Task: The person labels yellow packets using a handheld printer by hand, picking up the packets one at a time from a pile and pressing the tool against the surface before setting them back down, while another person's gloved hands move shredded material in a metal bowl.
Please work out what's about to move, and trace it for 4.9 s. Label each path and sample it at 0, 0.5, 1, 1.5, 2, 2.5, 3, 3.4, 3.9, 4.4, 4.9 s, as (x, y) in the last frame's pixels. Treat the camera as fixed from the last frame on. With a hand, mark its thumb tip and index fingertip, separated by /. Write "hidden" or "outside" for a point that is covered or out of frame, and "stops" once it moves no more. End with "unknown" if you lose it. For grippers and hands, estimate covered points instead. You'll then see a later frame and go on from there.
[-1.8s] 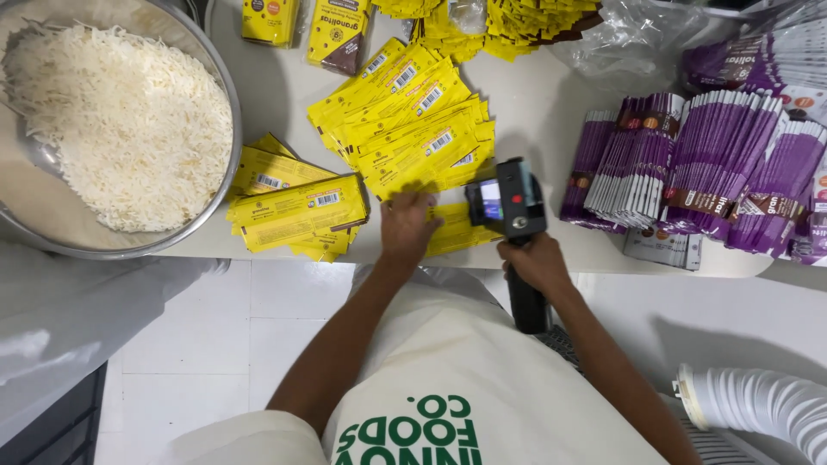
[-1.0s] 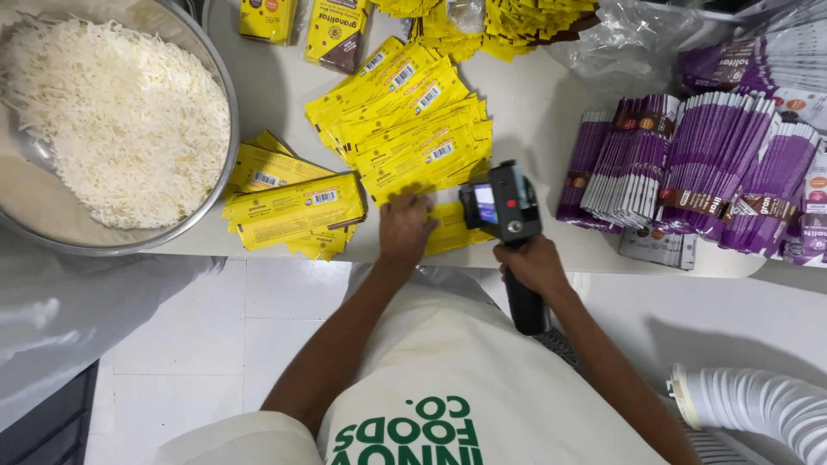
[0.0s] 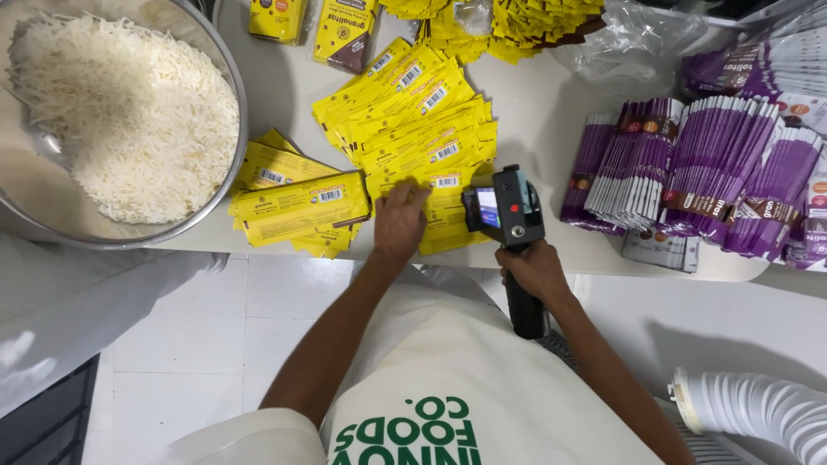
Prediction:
black handheld printer: (513, 223) (518, 224) (524, 217) (498, 217) (543, 215) (526, 213) (560, 221) (495, 221) (542, 217) (530, 211) (565, 203)
yellow packet: hidden hidden hidden (452, 226) (436, 164) (429, 161) (429, 161) hidden hidden hidden hidden
yellow packet: hidden hidden hidden hidden (463, 222) (463, 222) (459, 192) (427, 166) hidden hidden hidden
yellow packet: hidden hidden hidden hidden hidden hidden (459, 226) (459, 226) (435, 171) (432, 171) hidden
yellow packet: hidden hidden hidden hidden hidden hidden hidden hidden (464, 222) (464, 222) (445, 178)
left hand: (424, 211)/(431, 196) (440, 195)/(439, 190) (443, 228)/(438, 221) (441, 225)/(435, 209) (412, 188)/(403, 168) (438, 226)/(436, 215) (420, 196)/(416, 195) (440, 226)/(435, 214) (408, 192)/(403, 173) (444, 218)/(440, 208) (418, 189)/(413, 184)
right hand: (493, 256)/(504, 265) (498, 257)/(506, 264) (500, 249)/(511, 259) (480, 253)/(491, 256) (517, 249)/(521, 259) (505, 249)/(515, 254) (528, 254)/(539, 259) (484, 254)/(492, 254) (514, 249)/(520, 259) (507, 245)/(515, 250) (546, 238)/(532, 224)

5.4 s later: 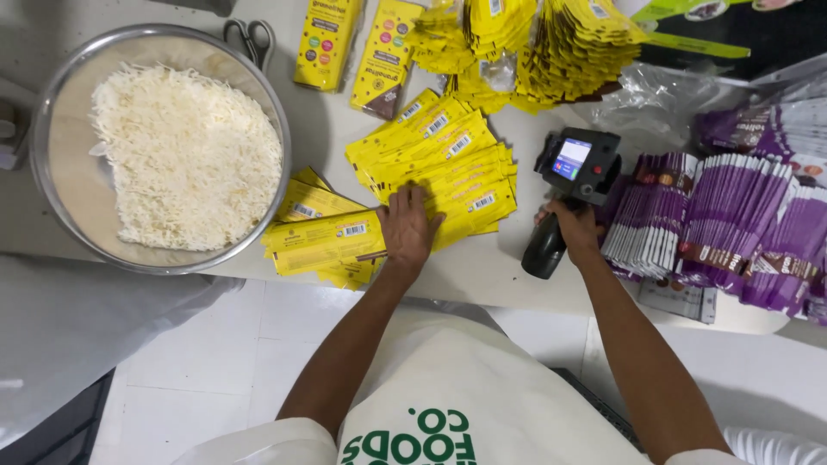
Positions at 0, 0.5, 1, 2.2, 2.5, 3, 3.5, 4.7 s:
large bundle of yellow packets: (437, 168) (454, 183) (474, 187) (501, 206) (524, 206) (509, 253) (527, 194) (706, 144)
left hand: (440, 216)/(423, 196) (460, 156)/(400, 113) (496, 211)/(451, 142) (489, 244)/(478, 191) (543, 202)/(496, 158) (546, 120)/(568, 160) (488, 206)/(504, 176) (666, 264)/(629, 186)
right hand: (523, 199)/(544, 199) (479, 241)/(492, 240) (478, 197)/(496, 184) (493, 246)/(511, 197) (514, 222)/(535, 175) (523, 215)/(498, 210) (533, 189)/(592, 102) (729, 112)/(701, 100)

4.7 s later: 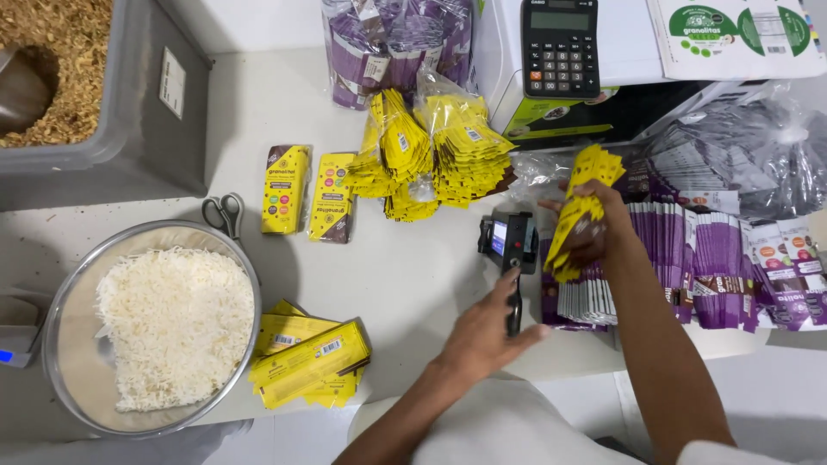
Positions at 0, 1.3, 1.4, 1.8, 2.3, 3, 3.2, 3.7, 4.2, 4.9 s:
large bundle of yellow packets: (583, 213) (611, 217) (595, 241) (531, 271) (509, 267) (483, 305) (473, 286) (453, 282) (435, 309) (438, 336)
clear plastic bag: (543, 177) (555, 159) (523, 186) (459, 226) (428, 224) (420, 224) (401, 265) (373, 223) (347, 229) (384, 248)
left hand: (550, 330)/(515, 268) (482, 257)/(484, 246) (441, 207)/(472, 223) (428, 219)/(427, 203) (420, 235)/(417, 224) (404, 245)/(396, 237) (395, 272)/(410, 254) (379, 260)/(360, 236) (373, 254)/(366, 255) (422, 263)/(404, 267)
right hand: (575, 193)/(560, 185) (614, 212)/(582, 169) (595, 251)/(561, 198) (532, 294)/(473, 245) (493, 296)/(464, 234) (472, 345)/(439, 286) (468, 326)/(424, 265) (426, 324)/(414, 276) (397, 314)/(395, 238) (394, 345)/(399, 274)

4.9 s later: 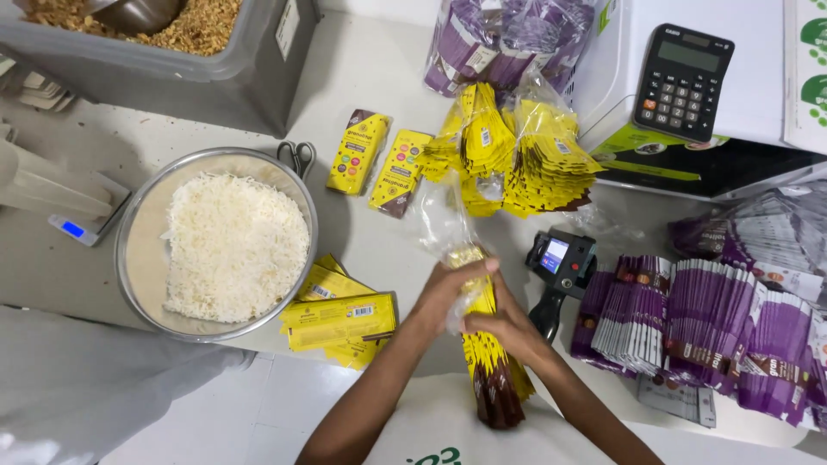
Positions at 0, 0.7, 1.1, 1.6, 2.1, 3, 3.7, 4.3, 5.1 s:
black handheld printer: (560, 274) (560, 274) (560, 274) (560, 274) (560, 274) (595, 307) (492, 308) (523, 305) (559, 299)
large bundle of yellow packets: (485, 329) (493, 351) (503, 337) (496, 99) (498, 160) stops
clear plastic bag: (447, 232) (475, 288) (494, 298) (498, 74) (485, 119) (485, 119) hidden hidden hidden
thin stack of yellow packets: (339, 320) (339, 320) (339, 320) (334, 314) (337, 319) (479, 308) (466, 307) stops
yellow packet: hidden hidden hidden hidden hidden hidden (467, 314) (437, 261) (426, 245)
left hand: (499, 254)/(467, 255) (509, 335)/(523, 334) (521, 337)/(531, 337) (387, 314)/(383, 280) (350, 346)/(347, 303) (489, 323)/(493, 287) (448, 316)/(443, 303) (429, 286)/(423, 274) (447, 312)/(442, 303)
right hand: (454, 322)/(468, 259) (479, 386)/(508, 311) (487, 377)/(514, 334) (474, 139)/(510, 88) (511, 216)/(533, 188) (561, 323)/(567, 325) (484, 334)/(496, 340) (503, 331)/(515, 342) (534, 322)/(545, 329)

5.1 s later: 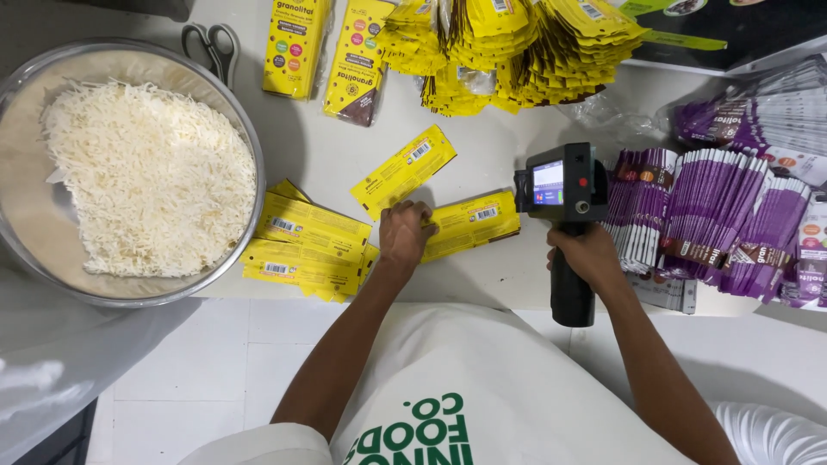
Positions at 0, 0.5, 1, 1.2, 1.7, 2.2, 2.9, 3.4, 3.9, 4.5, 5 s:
black handheld printer: (566, 207) (563, 210) (488, 213) (512, 203) (496, 208) (541, 200) (544, 197) (497, 207) (524, 204) (536, 198) (486, 209)
yellow packet: (467, 223) (458, 208) (394, 160) (394, 160) hidden hidden hidden hidden hidden hidden hidden
yellow packet: hidden hidden hidden hidden (451, 229) (436, 188) (406, 168) hidden hidden hidden hidden
yellow packet: hidden hidden hidden hidden hidden (464, 223) (455, 204) (398, 165) (398, 165) hidden hidden
yellow packet: hidden hidden hidden hidden hidden hidden hidden (457, 229) (412, 190) (397, 188) hidden
left hand: (433, 229)/(427, 219) (422, 215)/(416, 212) (434, 229)/(428, 219) (433, 228)/(426, 220) (432, 225)/(427, 211) (400, 205)/(395, 199) (420, 212)/(418, 208) (434, 227)/(430, 215) (405, 207)/(400, 198) (430, 227)/(425, 221) (438, 225)/(431, 209)
right hand: (539, 237)/(548, 241) (532, 237)/(551, 242) (478, 249)/(496, 246) (499, 239)/(511, 243) (483, 244)/(496, 247) (522, 229)/(529, 241) (521, 224)/(531, 235) (487, 244)/(499, 247) (507, 237)/(518, 244) (517, 232)/(527, 241) (476, 246)/(489, 247)

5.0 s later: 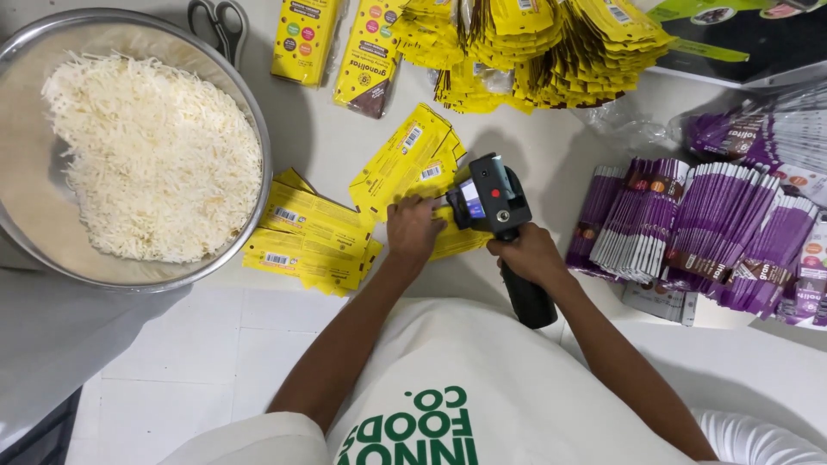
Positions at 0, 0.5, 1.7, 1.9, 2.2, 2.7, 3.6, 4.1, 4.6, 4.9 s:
black handheld printer: (495, 212) (561, 203) (496, 215) (534, 207) (539, 209) (537, 202) (527, 206) (509, 210) (555, 203) (501, 216)
yellow packet: (460, 232) (448, 188) hidden hidden hidden hidden hidden hidden hidden hidden
yellow packet: hidden hidden (465, 229) (465, 229) (415, 166) (407, 160) hidden hidden hidden hidden
yellow packet: hidden hidden hidden hidden hidden hidden hidden (463, 230) (456, 191) (412, 162)
left hand: (444, 224)/(437, 208) (408, 199)/(402, 195) (441, 227)/(436, 219) (439, 226)/(433, 222) (417, 208)/(411, 196) (440, 226)/(434, 214) (438, 228)/(433, 219) (443, 226)/(437, 211) (421, 206)/(417, 201) (442, 228)/(436, 220)
right hand: (484, 250)/(497, 251) (532, 232)/(550, 235) (489, 252)/(502, 255) (516, 240)/(531, 248) (521, 241)/(529, 247) (521, 240)/(533, 244) (513, 243)/(526, 242) (498, 246)/(507, 249) (535, 232)/(542, 242) (493, 251)/(504, 250)

